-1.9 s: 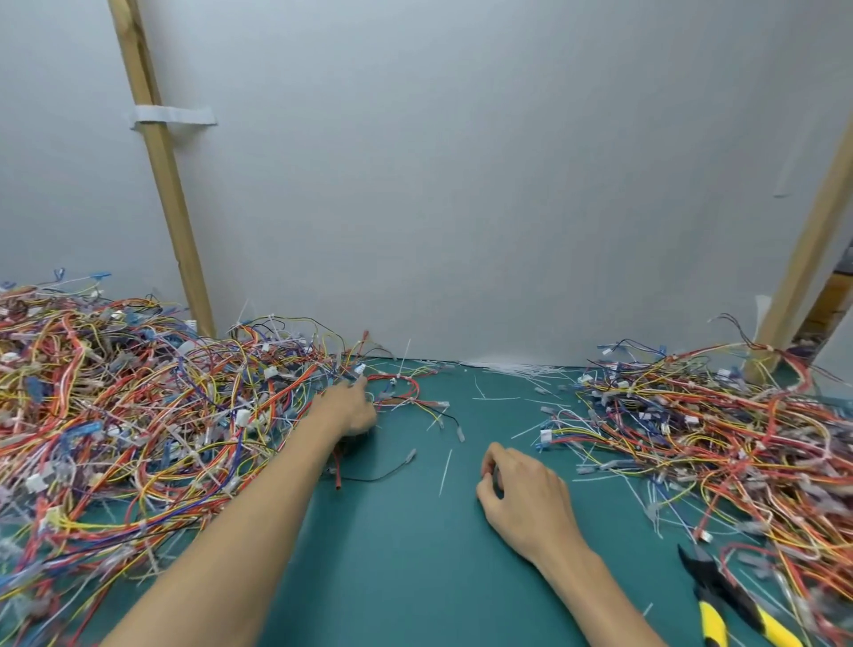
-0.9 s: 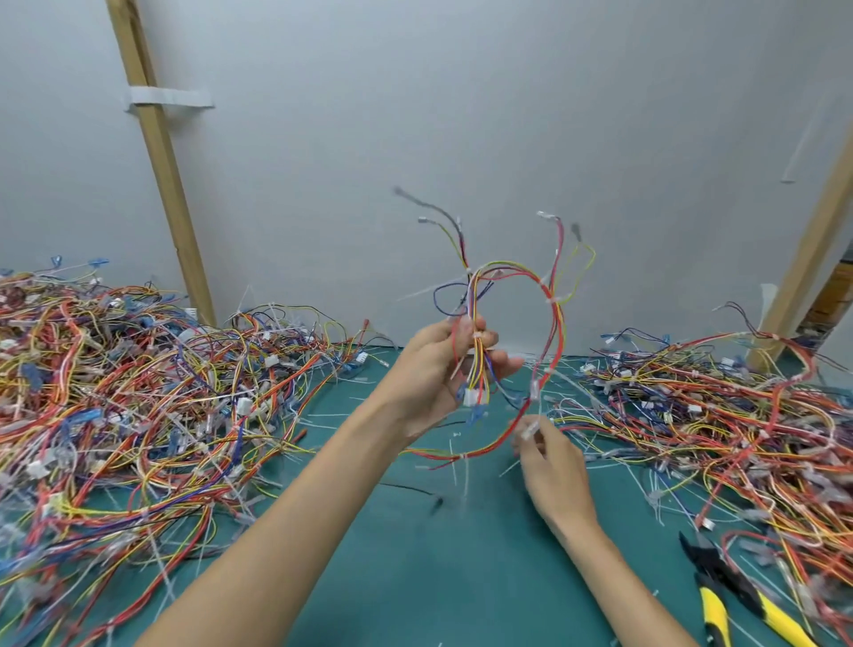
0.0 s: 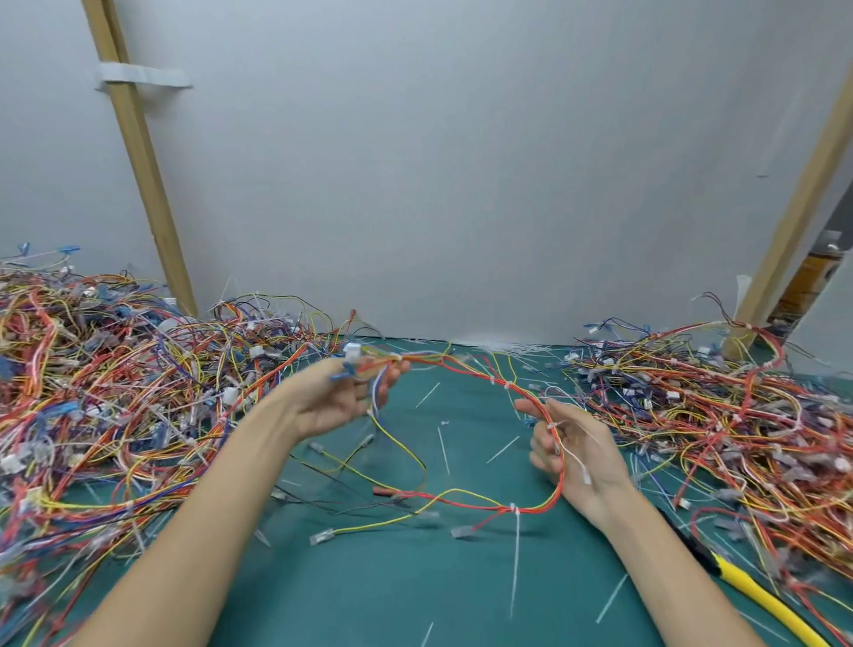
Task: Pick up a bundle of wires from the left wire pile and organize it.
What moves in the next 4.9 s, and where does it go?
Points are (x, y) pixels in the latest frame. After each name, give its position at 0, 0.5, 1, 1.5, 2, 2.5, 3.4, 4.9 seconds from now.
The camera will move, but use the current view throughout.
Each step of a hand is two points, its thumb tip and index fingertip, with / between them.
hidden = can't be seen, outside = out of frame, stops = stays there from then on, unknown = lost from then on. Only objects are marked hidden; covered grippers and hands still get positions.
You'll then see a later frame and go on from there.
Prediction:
multicolored wire bundle with cable ties: (513, 388) (553, 280) (543, 308) (535, 357) (574, 427) (483, 471) (479, 479) (490, 490)
left hand: (379, 364)/(400, 363) (354, 257)/(376, 243) (366, 266)/(389, 277) (414, 286)/(444, 297) (419, 408)/(415, 389) (434, 391)/(448, 377) (438, 386)/(445, 366) (415, 363)/(462, 373)

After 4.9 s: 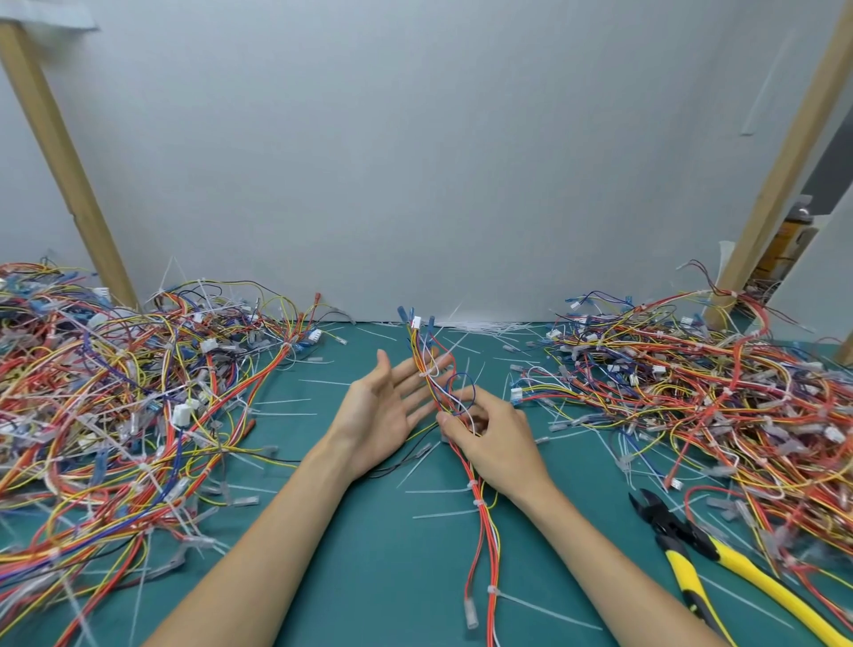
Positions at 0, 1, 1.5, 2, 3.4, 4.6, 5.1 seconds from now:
multicolored wire bundle with cable ties: (475, 483) (473, 482) (472, 479) (463, 473) (419, 438) (436, 450) (449, 431)
left hand: (387, 350)/(439, 358) (422, 350)/(464, 359) (440, 373)/(446, 352) (478, 439)/(477, 379) (346, 308)/(435, 315) (367, 309)/(405, 366) (357, 357)/(370, 371)
right hand: (439, 414)/(442, 411) (447, 437)/(441, 418) (448, 406)/(446, 407) (531, 332)/(488, 336) (515, 364)/(440, 375) (485, 350)/(399, 371) (534, 313)/(457, 321)

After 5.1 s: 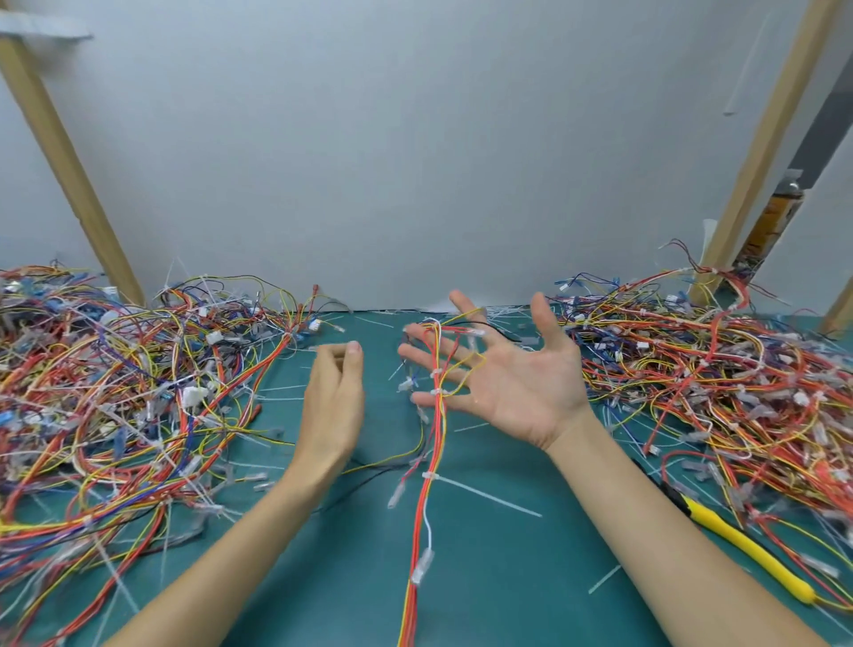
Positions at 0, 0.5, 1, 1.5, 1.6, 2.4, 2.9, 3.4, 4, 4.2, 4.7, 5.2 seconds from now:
multicolored wire bundle with cable ties: (439, 407) (504, 411) (506, 421) (470, 393) (461, 378) (430, 362) (432, 358) (458, 371) (521, 444) (515, 433) (509, 446) (493, 447)
left hand: (351, 342)/(364, 355) (446, 399)/(507, 427) (432, 395)/(509, 433) (458, 434)/(479, 376) (461, 416)/(473, 348) (430, 391)/(426, 340) (434, 375)/(428, 328) (450, 404)/(461, 352) (473, 537)/(502, 498) (473, 523)/(492, 474) (445, 447)/(451, 412) (391, 365)/(419, 362)
right hand: (513, 295)/(444, 305) (532, 321)/(485, 319) (523, 341)/(483, 343) (529, 340)/(496, 341) (533, 342)/(495, 340) (465, 373)/(400, 434) (461, 370)/(400, 427) (515, 351)/(460, 371) (516, 328)/(480, 314) (505, 314)/(489, 280) (467, 367)/(449, 301) (449, 376)/(450, 315)

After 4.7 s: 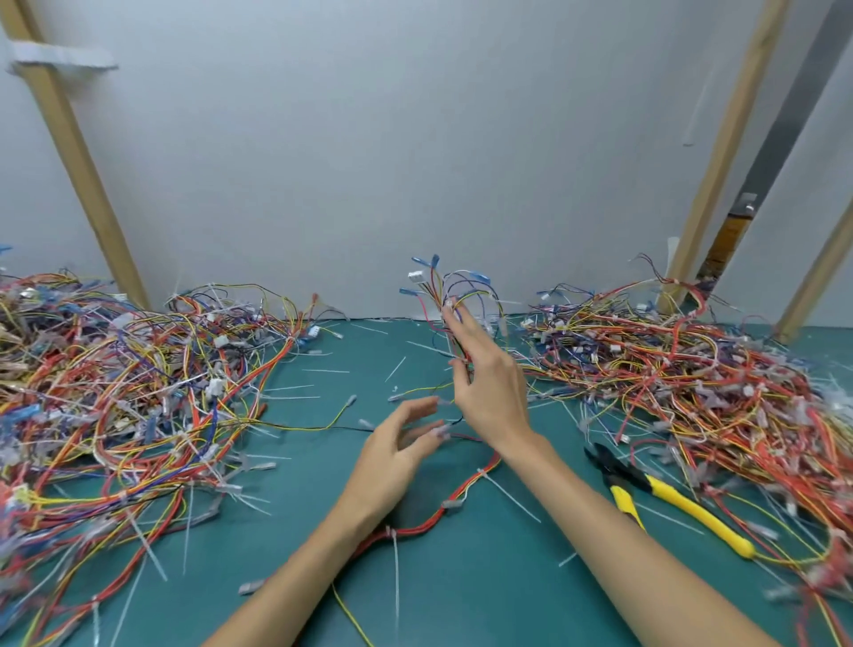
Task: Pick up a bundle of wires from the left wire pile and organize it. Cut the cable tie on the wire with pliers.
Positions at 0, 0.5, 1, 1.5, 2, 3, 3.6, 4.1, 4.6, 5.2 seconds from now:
multicolored wire bundle with cable ties: (496, 434) (481, 435) (451, 431) (390, 449) (387, 453) (392, 456) (383, 447) (370, 442) (396, 460) (420, 466)
yellow-handled cutting pliers: (637, 490) (637, 490) (637, 490) (637, 490) (637, 490) (550, 417) (489, 368) (461, 388) (450, 391) (445, 392)
left hand: (439, 434)/(444, 403) (390, 363)/(415, 361) (408, 319)/(422, 325) (425, 368)/(444, 381) (424, 387)/(425, 405) (423, 386)/(417, 407) (396, 379)/(395, 398) (382, 362)/(396, 383) (390, 362)/(398, 374) (399, 377)/(395, 383)
right hand: (458, 365)/(442, 305) (442, 372)/(443, 318) (425, 356)/(418, 334) (464, 348)/(465, 355) (451, 382)/(457, 389) (544, 425)/(573, 428) (474, 369)/(490, 379) (451, 399)/(477, 404) (440, 413)/(465, 409) (438, 416)/(458, 407)

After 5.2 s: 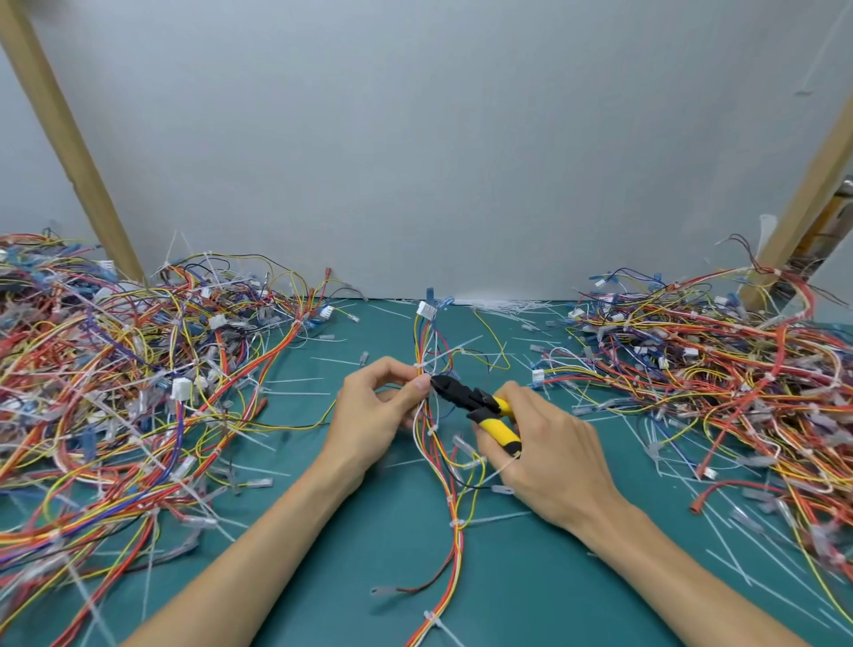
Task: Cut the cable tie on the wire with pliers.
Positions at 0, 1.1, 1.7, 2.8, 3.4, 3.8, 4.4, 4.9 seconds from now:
multicolored wire bundle with cable ties: (450, 494) (472, 523) (477, 530) (485, 551) (493, 569) (494, 571) (491, 563) (488, 557)
yellow-handled cutting pliers: (500, 423) (504, 421) (507, 429) (530, 473) (523, 458) (524, 461) (525, 449) (525, 445)
left hand: (427, 380)/(423, 387) (454, 402)/(448, 405) (458, 410)/(448, 418) (457, 393)/(459, 408) (459, 406)/(458, 421) stops
right hand: (477, 435)/(503, 424) (486, 425)/(508, 412) (491, 436)/(513, 419) (500, 425)/(526, 424) (493, 429)/(516, 421) (498, 433)/(524, 430) (500, 434)/(519, 422) (500, 434)/(519, 424)

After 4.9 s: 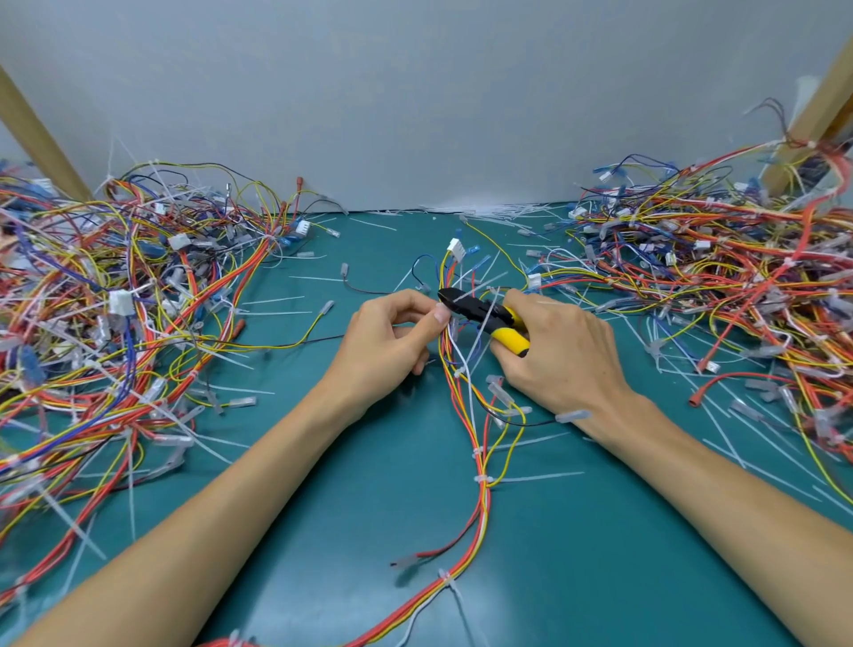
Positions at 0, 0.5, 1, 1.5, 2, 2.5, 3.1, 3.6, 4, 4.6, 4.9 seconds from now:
multicolored wire bundle with cable ties: (480, 456) (476, 451) (477, 451) (471, 442) (469, 440) (469, 441) (474, 445) (472, 442) (468, 439) (452, 427) (458, 432)
right hand: (491, 340)/(511, 328) (491, 343)/(513, 330) (495, 337)/(515, 330) (496, 340)/(512, 314) (493, 341)/(509, 320) (493, 343)/(510, 324) (492, 343)/(511, 325) (494, 341)/(513, 328) (496, 338)/(517, 330) (498, 337)/(517, 312) (498, 338)/(515, 307)

